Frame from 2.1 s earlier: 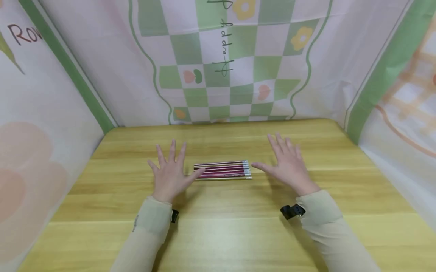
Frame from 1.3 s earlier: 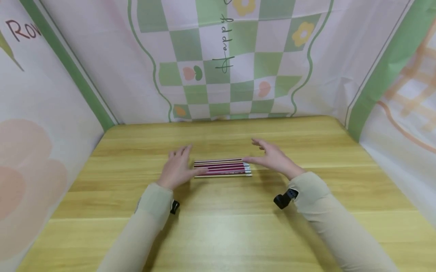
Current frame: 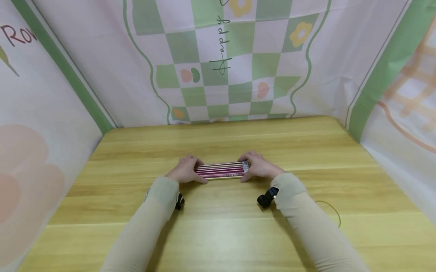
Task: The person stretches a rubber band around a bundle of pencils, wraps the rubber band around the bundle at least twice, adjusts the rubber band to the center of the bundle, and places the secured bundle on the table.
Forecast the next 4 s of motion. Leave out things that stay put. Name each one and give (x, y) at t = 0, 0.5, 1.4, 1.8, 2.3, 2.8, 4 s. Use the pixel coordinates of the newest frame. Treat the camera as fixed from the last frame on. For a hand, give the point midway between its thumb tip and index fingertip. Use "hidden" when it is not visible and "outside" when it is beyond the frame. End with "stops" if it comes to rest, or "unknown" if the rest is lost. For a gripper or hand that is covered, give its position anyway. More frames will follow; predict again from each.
bundle of red striped pencils: (222, 171) (222, 172) (222, 171) (223, 172) (223, 172) (222, 172) (231, 167)
left hand: (215, 174) (216, 174) (215, 175) (215, 177) (214, 180) (213, 180) (226, 170)
right hand: (248, 171) (248, 172) (249, 172) (249, 172) (249, 174) (250, 174) (258, 171)

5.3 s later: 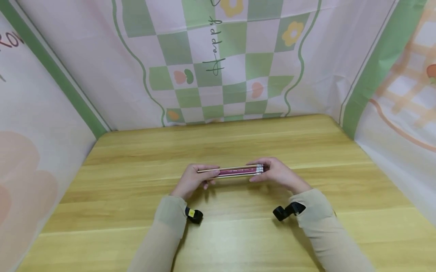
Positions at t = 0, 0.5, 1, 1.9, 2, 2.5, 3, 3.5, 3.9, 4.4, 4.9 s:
tan rubber band: (323, 212) (323, 212) (323, 212) (317, 207) (311, 201) (295, 187) (276, 166) (264, 164) (256, 167) stops
right hand: (258, 172) (276, 176) (306, 191) (315, 194) (314, 189) (301, 172) (285, 162) (268, 162) (259, 167) (257, 172) (258, 171)

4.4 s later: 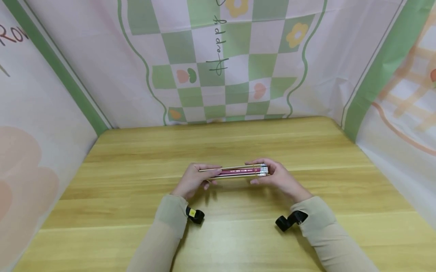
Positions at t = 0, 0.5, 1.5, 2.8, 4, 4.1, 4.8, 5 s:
tan rubber band: (259, 171) (258, 170) (262, 171) (258, 163) (261, 160) (262, 160) (265, 173) (265, 174)
right hand: (259, 173) (260, 172) (262, 161) (271, 152) (264, 157) (263, 158) (265, 160) (267, 162)

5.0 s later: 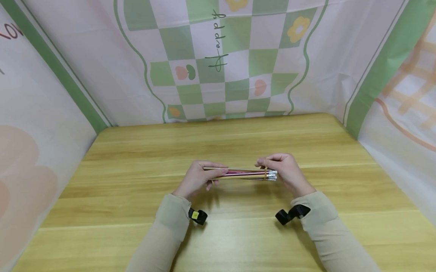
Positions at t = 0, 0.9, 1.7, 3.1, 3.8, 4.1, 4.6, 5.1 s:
bundle of red striped pencils: (240, 174) (238, 166) (235, 160) (235, 166) (232, 162) (232, 162) (233, 164) (235, 167)
tan rubber band: (266, 172) (262, 162) (259, 152) (258, 164) (255, 160) (255, 159) (254, 162) (256, 164)
left hand: (236, 170) (232, 165) (228, 161) (230, 164) (226, 161) (226, 161) (226, 161) (229, 164)
right hand: (267, 160) (267, 152) (272, 148) (262, 165) (268, 160) (268, 159) (266, 163) (263, 166)

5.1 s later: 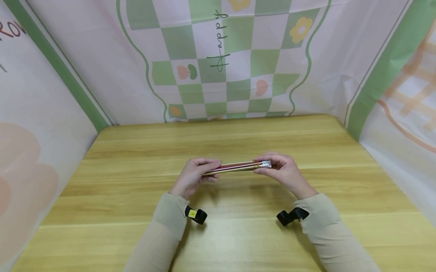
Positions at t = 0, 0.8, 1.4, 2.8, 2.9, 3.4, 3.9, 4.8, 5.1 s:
left hand: (230, 164) (229, 163) (233, 163) (234, 162) (234, 162) (236, 163) (240, 165) stops

